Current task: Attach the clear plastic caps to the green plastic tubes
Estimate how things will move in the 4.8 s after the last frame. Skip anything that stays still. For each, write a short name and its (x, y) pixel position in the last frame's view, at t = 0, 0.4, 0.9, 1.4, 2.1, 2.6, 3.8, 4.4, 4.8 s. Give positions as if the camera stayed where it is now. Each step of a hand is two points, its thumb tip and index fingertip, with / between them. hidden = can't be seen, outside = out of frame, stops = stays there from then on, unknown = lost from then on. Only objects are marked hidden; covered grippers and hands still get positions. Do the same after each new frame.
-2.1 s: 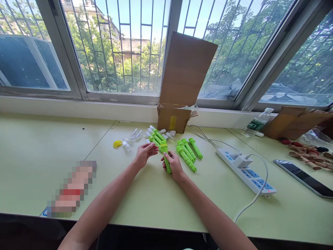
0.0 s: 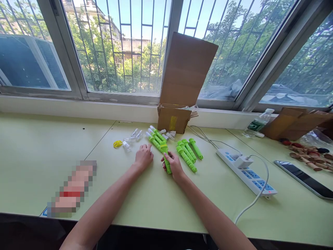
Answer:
green plastic tube: (166, 160) (166, 160) (166, 160) (167, 158) (171, 146) (174, 139) (166, 135) (169, 135) (163, 147)
left hand: (151, 154)/(152, 147) (151, 150)/(153, 142) (151, 149)/(153, 140) (151, 149)/(152, 141) (152, 150)/(152, 141) (152, 150)/(152, 142) (152, 150)/(153, 142) (151, 150)/(152, 142) (151, 150)/(151, 140)
right hand: (165, 154)/(165, 156) (165, 154)/(164, 156) (165, 154)/(164, 157) (164, 155)/(165, 158) (167, 147)/(168, 149) (169, 140)/(171, 142) (168, 140)/(168, 138) (167, 138)/(168, 137) (162, 149)/(162, 146)

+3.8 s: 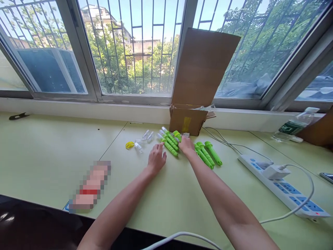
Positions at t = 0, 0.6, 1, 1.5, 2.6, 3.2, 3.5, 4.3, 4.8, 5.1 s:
green plastic tube: (179, 138) (182, 137) (176, 150) (177, 158) (182, 155) (182, 155) (181, 155) (180, 157) stops
left hand: (165, 153)/(165, 145) (164, 153)/(165, 144) (164, 152)/(163, 142) (167, 154)/(169, 150) (169, 152)/(168, 149) (170, 153)/(171, 148) (169, 152)/(169, 147) (166, 148)/(166, 148) (164, 146)/(164, 148) (163, 146)/(163, 149)
right hand: (181, 143)/(180, 140) (179, 140)/(181, 139) (175, 153)/(175, 149) (177, 161)/(174, 155) (181, 158)/(181, 156) (182, 158)/(181, 154) (182, 159)/(181, 153) (181, 161)/(179, 155) (180, 162)/(177, 157) (179, 162)/(177, 158)

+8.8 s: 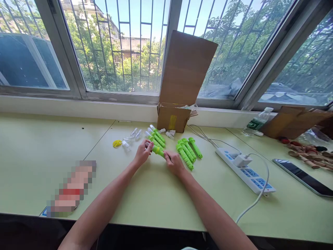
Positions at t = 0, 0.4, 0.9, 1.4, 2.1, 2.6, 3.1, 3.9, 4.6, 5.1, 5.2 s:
right hand: (165, 154)/(163, 157) (163, 156)/(162, 151) (163, 157)/(164, 153) (163, 156)/(162, 151) (162, 158)/(161, 152) (162, 157)/(162, 152) (162, 158)/(163, 153) (162, 158)/(162, 157) (162, 158)/(161, 156) stops

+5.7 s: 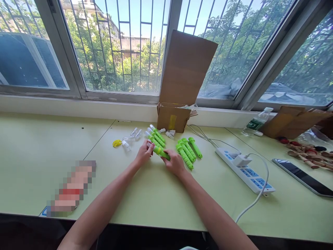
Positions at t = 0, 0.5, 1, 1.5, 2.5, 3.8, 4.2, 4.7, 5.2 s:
left hand: (154, 145)/(153, 147) (154, 145)/(153, 147) (155, 146)/(153, 148) (155, 145)/(153, 148) (154, 144)/(152, 141) (151, 149)/(150, 138) (150, 148)/(150, 141) (142, 139)/(137, 135) (143, 139)/(138, 136)

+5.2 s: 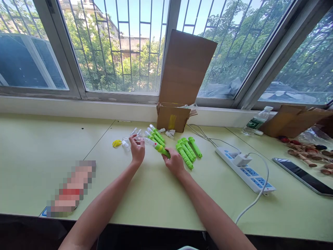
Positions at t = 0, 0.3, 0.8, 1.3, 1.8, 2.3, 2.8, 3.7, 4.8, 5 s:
translucent white nozzle insert: (153, 144) (153, 144) (152, 145) (149, 144) (146, 142) (143, 141) stops
clear plastic cap: (140, 139) (136, 139) (148, 143) (146, 142) (142, 141) stops
left hand: (143, 139)/(137, 136) (139, 138)/(134, 136) (153, 145)/(150, 141) (151, 143)/(148, 140) (147, 140)/(143, 137) stops
right hand: (164, 155)/(164, 150) (164, 155)/(164, 150) (164, 156)/(163, 151) (161, 157)/(162, 149) (164, 157)/(162, 151) (165, 156)/(162, 149) (165, 153)/(162, 148) (163, 154)/(164, 146) (162, 154)/(163, 158) (161, 155)/(162, 155)

